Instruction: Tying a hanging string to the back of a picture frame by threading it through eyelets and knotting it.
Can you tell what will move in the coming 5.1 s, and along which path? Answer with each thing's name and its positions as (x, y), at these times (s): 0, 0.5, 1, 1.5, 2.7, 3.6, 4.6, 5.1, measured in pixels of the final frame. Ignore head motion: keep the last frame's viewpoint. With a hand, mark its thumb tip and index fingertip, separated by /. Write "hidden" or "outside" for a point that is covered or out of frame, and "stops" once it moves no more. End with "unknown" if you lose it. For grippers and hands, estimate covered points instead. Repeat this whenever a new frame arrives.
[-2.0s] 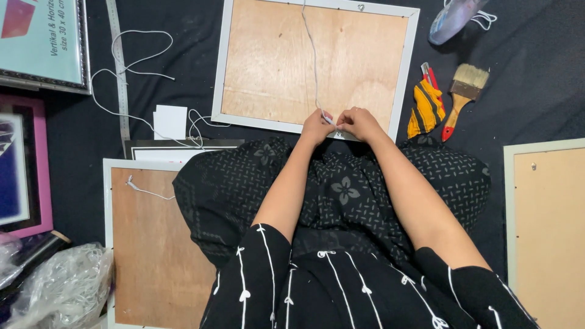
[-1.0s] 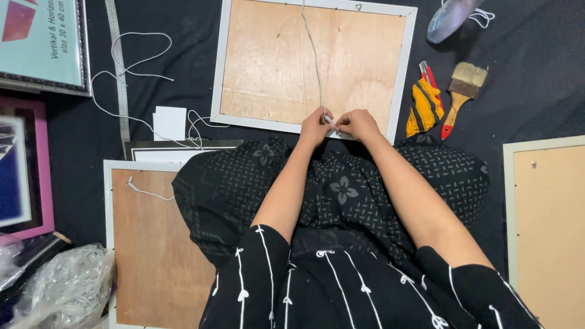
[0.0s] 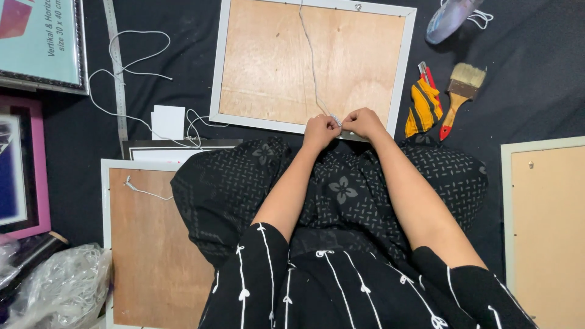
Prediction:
left hand: (338, 132)/(336, 131) (336, 130)/(334, 130) (343, 136)/(335, 132) (337, 130)/(331, 131) (335, 113)/(333, 111) (333, 107)/(332, 110) (329, 115)/(329, 112) (331, 133)/(333, 125)
right hand: (341, 127)/(346, 126) (340, 127)/(344, 126) (344, 128)/(343, 128) (343, 129)/(340, 127) (342, 114)/(339, 113) (332, 120)/(332, 116) (343, 125)/(344, 126) (344, 135)/(346, 133)

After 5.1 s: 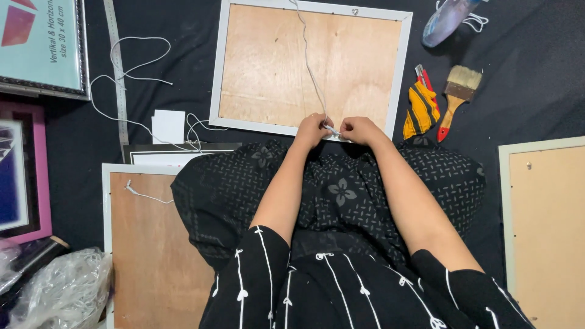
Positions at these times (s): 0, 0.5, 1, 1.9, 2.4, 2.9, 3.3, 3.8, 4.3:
left hand: (329, 134)/(331, 126) (330, 121)/(331, 119) (317, 106)/(310, 102) (305, 116)/(283, 126) (307, 117)/(282, 124) (234, 69)/(217, 68) (228, 93)/(206, 91) (236, 104)/(213, 91) (280, 112)/(261, 109)
right hand: (342, 137)/(344, 135) (332, 129)/(333, 124) (371, 92)/(371, 93) (385, 109)/(397, 112) (381, 111)/(392, 118) (383, 115)/(396, 116) (380, 117)/(393, 117) (380, 106)/(398, 115) (374, 105)/(385, 109)

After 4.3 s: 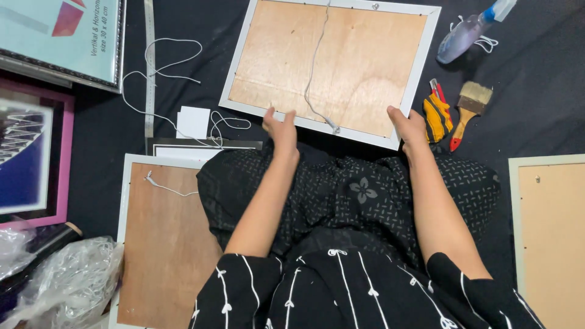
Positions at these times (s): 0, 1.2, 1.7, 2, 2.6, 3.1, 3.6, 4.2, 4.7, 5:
white picture frame with plywood back: (329, 69) (285, 118) (284, 123) (314, 117) (364, 106) (387, 99) (387, 87) (387, 69) (367, 73) (355, 70)
spray bottle with blue nozzle: (466, 37) (466, 37) (466, 37) (466, 37) (515, 36) (519, 56) stops
left hand: (292, 111)/(272, 108) (243, 179)/(235, 173) (225, 175)/(217, 169) (252, 159)/(241, 150) (276, 96)/(271, 87) (297, 69)/(296, 57) (296, 59)/(295, 47) (339, 66)/(334, 50) (331, 123)/(319, 131) (320, 122)/(314, 125)
right hand: (385, 108)/(395, 113) (338, 63)/(341, 71) (347, 104)/(352, 103) (382, 124)/(388, 125) (392, 146)/(401, 150) (400, 149)/(400, 156) (398, 136)/(387, 148) (384, 117)/(373, 125) (348, 125)/(344, 131) (340, 142)/(341, 141)

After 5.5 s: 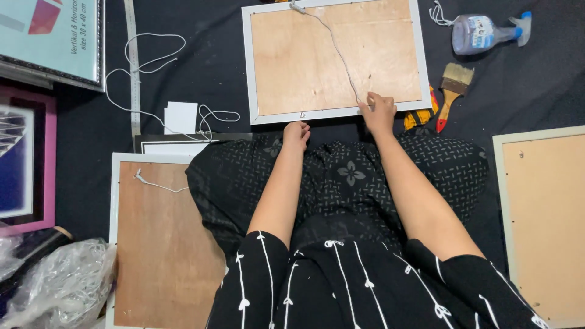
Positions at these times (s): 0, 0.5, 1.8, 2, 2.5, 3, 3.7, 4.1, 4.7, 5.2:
white hanging string: (344, 60) (320, 68) (279, 67) (278, 73) (289, 69) (291, 67) (282, 74) (282, 75) (281, 77) (300, 82)
left hand: (305, 123)/(299, 121) (301, 122)/(291, 126) (267, 76)/(268, 72) (296, 114)/(297, 109) (297, 123)/(299, 117) (299, 124)/(296, 121) (300, 124)/(303, 119) (301, 125)/(304, 120) (298, 117)/(298, 118) (286, 87)/(286, 84)
right hand: (359, 104)/(368, 95) (348, 110)/(343, 99) (335, 141)/(333, 141) (343, 118)/(340, 115) (344, 112)/(343, 109) (337, 112)/(337, 106) (310, 121)/(313, 118) (310, 122)/(313, 120) (309, 123)/(312, 116) (304, 127)/(303, 122)

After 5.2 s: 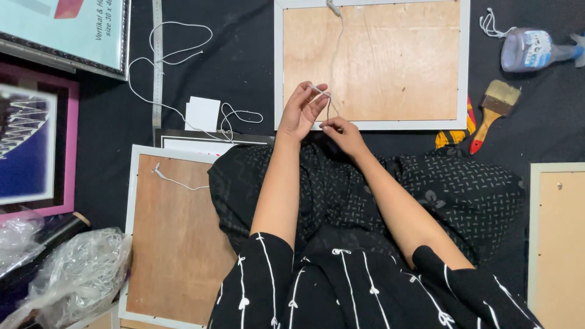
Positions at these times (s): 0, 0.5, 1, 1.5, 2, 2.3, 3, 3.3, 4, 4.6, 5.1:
left hand: (309, 87)/(309, 85) (326, 128)/(325, 120) (327, 125)/(323, 124) (327, 122)/(326, 124) (329, 118)/(324, 119) (326, 116)/(322, 112) (328, 122)/(328, 121) (330, 130)/(326, 127) (329, 117)/(326, 116) (327, 113)/(328, 112) (332, 123)/(329, 119)
right hand: (323, 129)/(322, 124) (382, 100)/(377, 96) (382, 109)/(395, 99) (334, 126)/(335, 123) (331, 123)/(333, 125) (332, 123)/(334, 124) (339, 115)/(342, 115) (337, 107)/(342, 105) (335, 99)/(342, 97) (335, 95)/(341, 94) (330, 96)/(336, 96)

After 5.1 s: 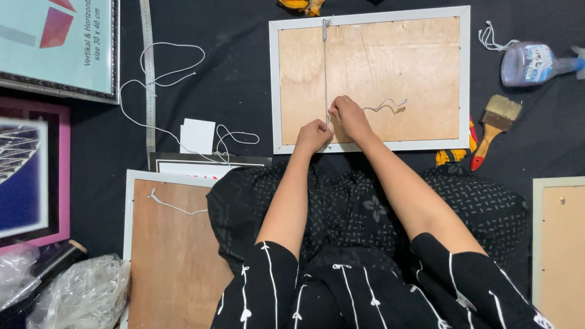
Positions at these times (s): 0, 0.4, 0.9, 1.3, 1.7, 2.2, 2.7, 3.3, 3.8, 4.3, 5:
left hand: (330, 136)/(327, 132) (329, 128)/(324, 123) (325, 131)/(321, 130) (328, 134)/(322, 126) (328, 133)/(323, 130) (328, 130)/(326, 129) (325, 130)/(323, 130) (325, 129)/(324, 128) (324, 130)/(323, 128) (328, 130)/(324, 126) (321, 126)/(320, 125)
right hand: (329, 110)/(334, 111) (321, 107)/(328, 106) (331, 107)/(335, 108) (340, 118)/(341, 117) (343, 121)/(344, 119) (336, 110)/(340, 107) (328, 123)/(324, 117) (328, 119)/(330, 117) (328, 121)/(332, 119) (327, 122)/(329, 113) (327, 130)/(331, 130)

